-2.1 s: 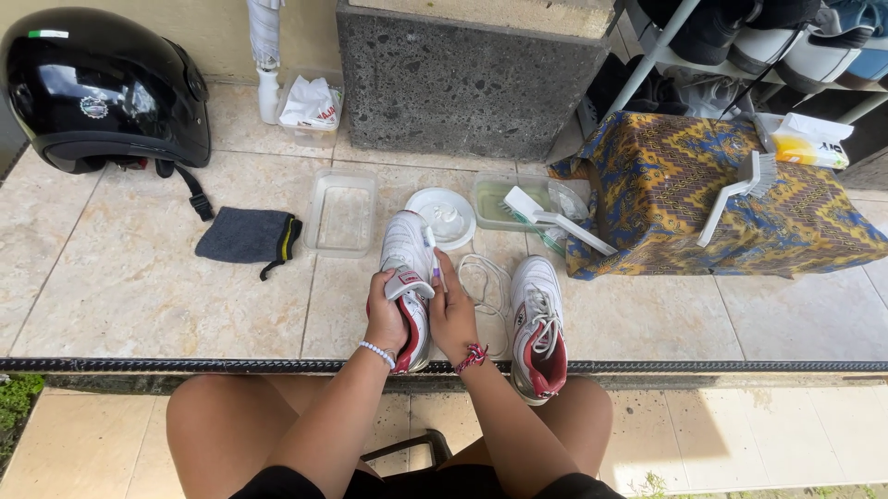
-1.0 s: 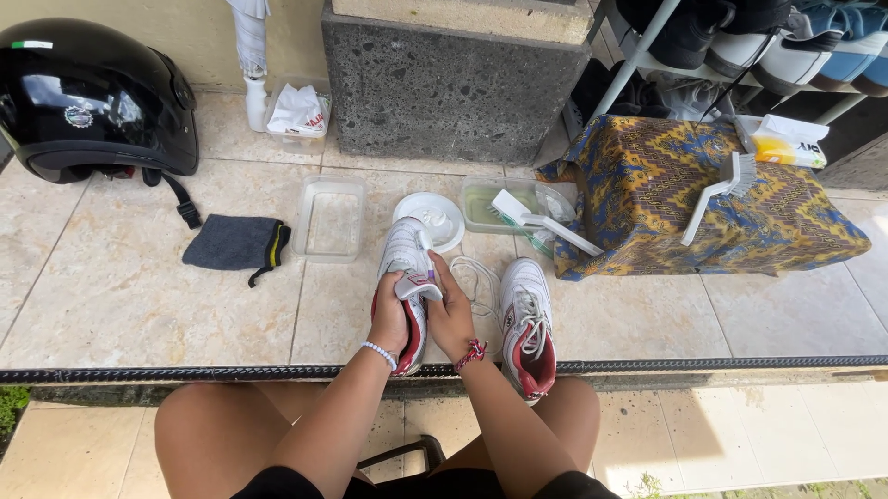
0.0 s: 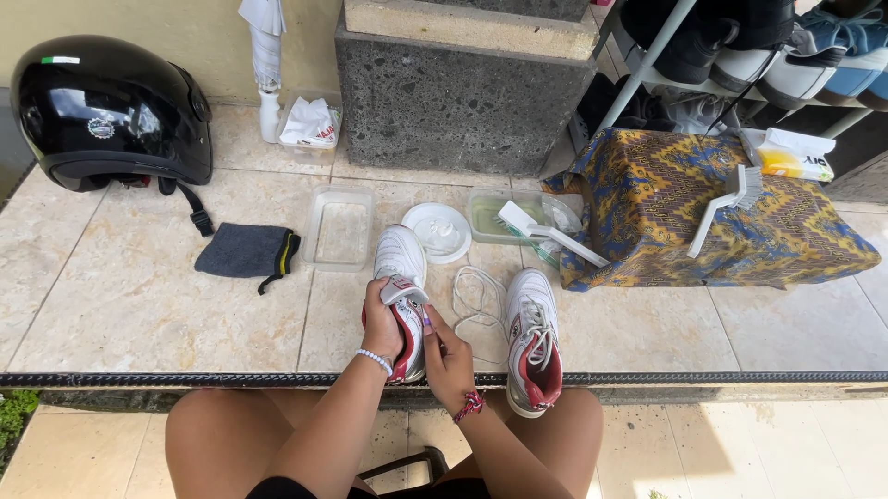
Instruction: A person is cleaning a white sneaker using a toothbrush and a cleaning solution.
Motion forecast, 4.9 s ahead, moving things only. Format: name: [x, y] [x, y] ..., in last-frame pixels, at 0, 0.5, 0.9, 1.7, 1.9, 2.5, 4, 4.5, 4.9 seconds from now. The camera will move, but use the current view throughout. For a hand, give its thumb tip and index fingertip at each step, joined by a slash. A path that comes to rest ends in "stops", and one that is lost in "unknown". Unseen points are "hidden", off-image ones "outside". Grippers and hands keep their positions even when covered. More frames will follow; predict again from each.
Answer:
white and purple toothbrush: [426, 323] [429, 325] [422, 314] [436, 315] [437, 289] [431, 288] [427, 320] [427, 317] [423, 289]
right hand: [431, 334]/[427, 309] [435, 337]/[427, 311] [428, 323]/[419, 303] [440, 327]/[437, 309] [441, 304]/[437, 276] [436, 302]/[433, 277] [434, 326]/[430, 304] [434, 325]/[427, 303] [431, 307]/[425, 280]

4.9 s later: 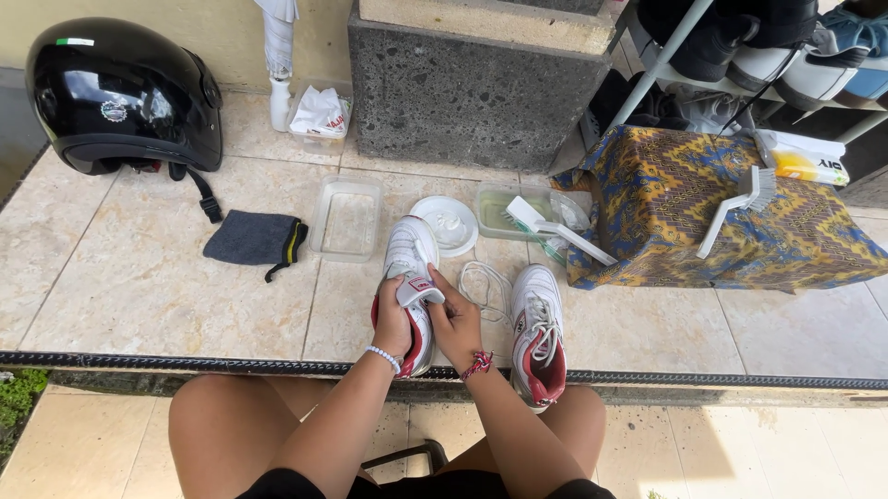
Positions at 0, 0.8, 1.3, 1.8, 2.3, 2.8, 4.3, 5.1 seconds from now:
white and purple toothbrush: [429, 280] [440, 308] [441, 279] [438, 271] [439, 298] [430, 324] [426, 332] [439, 308]
left hand: [406, 273]/[412, 277] [409, 284]/[417, 289] [408, 287]/[416, 292] [406, 282]/[412, 288] [398, 277]/[410, 281] [387, 272]/[396, 284] [364, 260]/[402, 253] [422, 280]/[423, 267]
right hand: [437, 298]/[431, 270] [441, 309]/[437, 293] [444, 297]/[442, 268] [437, 282]/[438, 256] [439, 308]/[439, 282] [432, 334]/[430, 308] [428, 346]/[422, 315] [446, 320]/[438, 296]

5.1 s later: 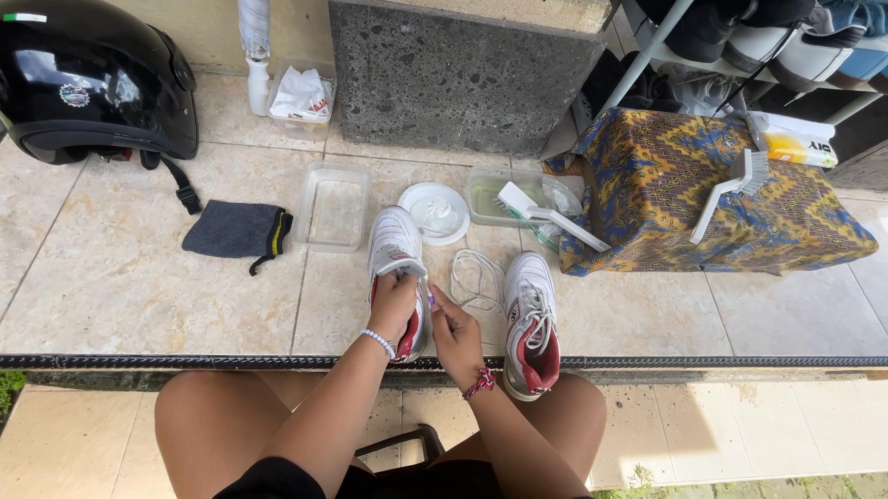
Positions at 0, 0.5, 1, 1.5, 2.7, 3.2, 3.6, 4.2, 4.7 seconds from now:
white and purple toothbrush: [431, 299] [426, 311] [421, 295] [420, 296] [429, 318] [428, 314] [420, 288] [423, 294] [423, 304]
left hand: [413, 270]/[414, 257] [400, 277]/[401, 272] [406, 271]/[415, 265] [397, 261]/[404, 252] [399, 254]/[402, 248] [400, 251]/[402, 246] stops

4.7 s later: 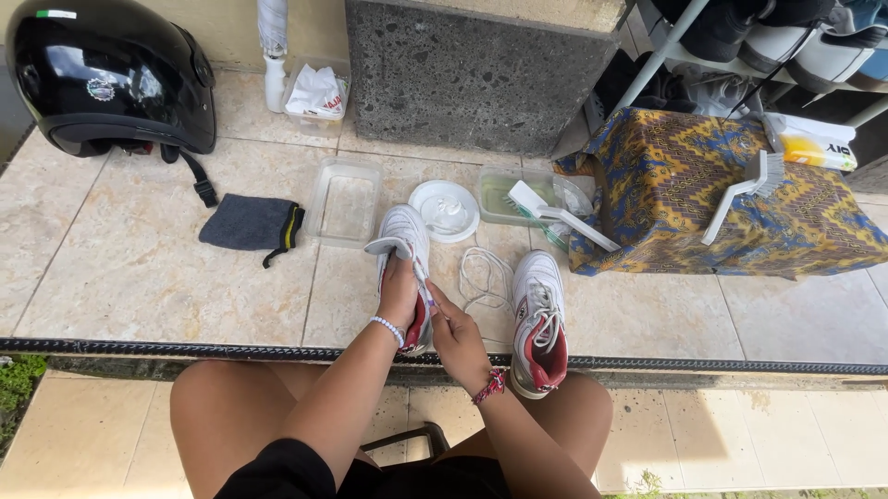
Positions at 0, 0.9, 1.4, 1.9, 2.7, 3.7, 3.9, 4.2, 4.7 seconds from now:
white and purple toothbrush: [429, 297] [428, 297] [435, 302] [428, 314] [441, 277] [433, 281] [441, 267] [436, 265] [439, 248]
right hand: [437, 312]/[427, 282] [437, 311]/[428, 282] [443, 318]/[436, 287] [432, 326]/[427, 297] [443, 289]/[441, 261] [443, 287]/[442, 257] [447, 278]/[444, 248] [442, 278]/[438, 251] [443, 280]/[438, 252]

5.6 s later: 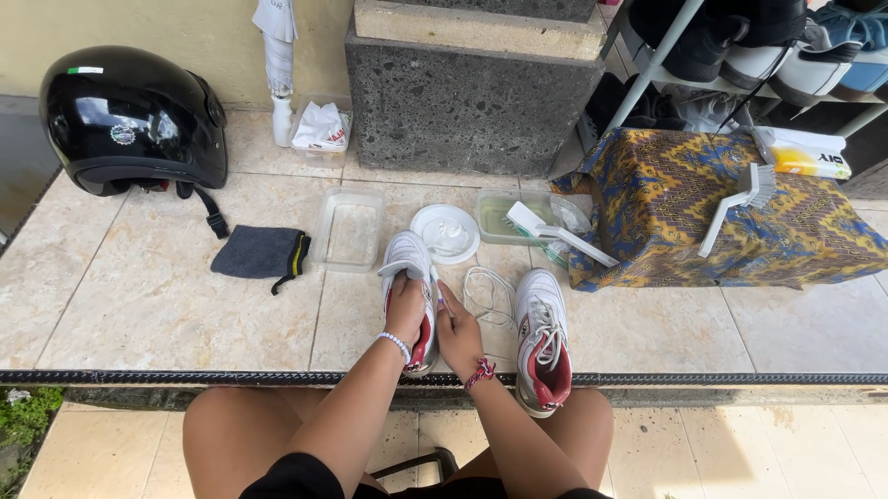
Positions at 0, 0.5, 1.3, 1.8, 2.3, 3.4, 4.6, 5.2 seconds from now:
white and purple toothbrush: [438, 295] [443, 294] [437, 307] [437, 303] [435, 296] [437, 293] [440, 308] [441, 323]
right hand: [443, 310]/[437, 284] [444, 307]/[439, 281] [443, 323]/[439, 297] [443, 318]/[437, 293] [440, 309]/[432, 281] [443, 305]/[432, 280] [447, 321]/[439, 295] [446, 340]/[441, 311]

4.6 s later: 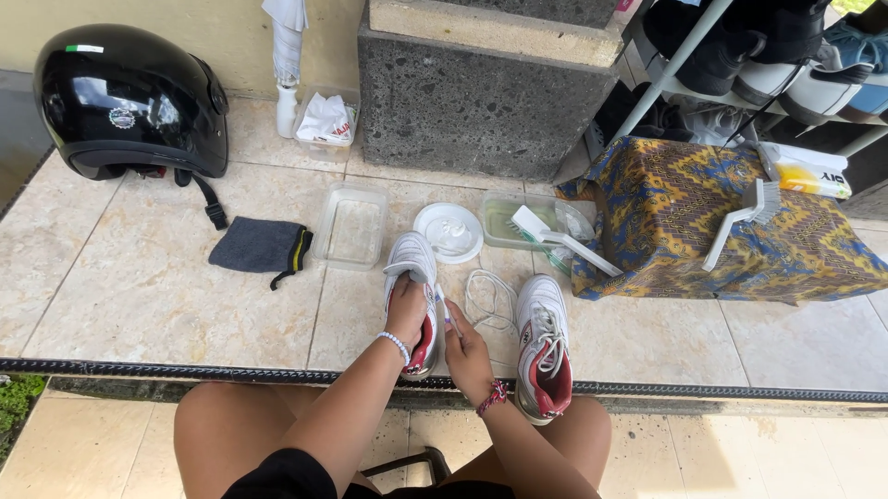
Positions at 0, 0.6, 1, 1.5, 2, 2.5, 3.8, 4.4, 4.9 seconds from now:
white and purple toothbrush: [447, 315] [447, 330] [443, 283] [444, 295] [448, 321] [450, 297] [445, 306] [451, 293] [452, 278]
right hand: [453, 328]/[446, 301] [452, 348]/[447, 318] [446, 296]/[442, 269] [447, 312]/[441, 285] [452, 336]/[446, 307] [452, 313]/[445, 286] [449, 326]/[441, 300] [454, 308]/[447, 282] [453, 292]/[447, 266]

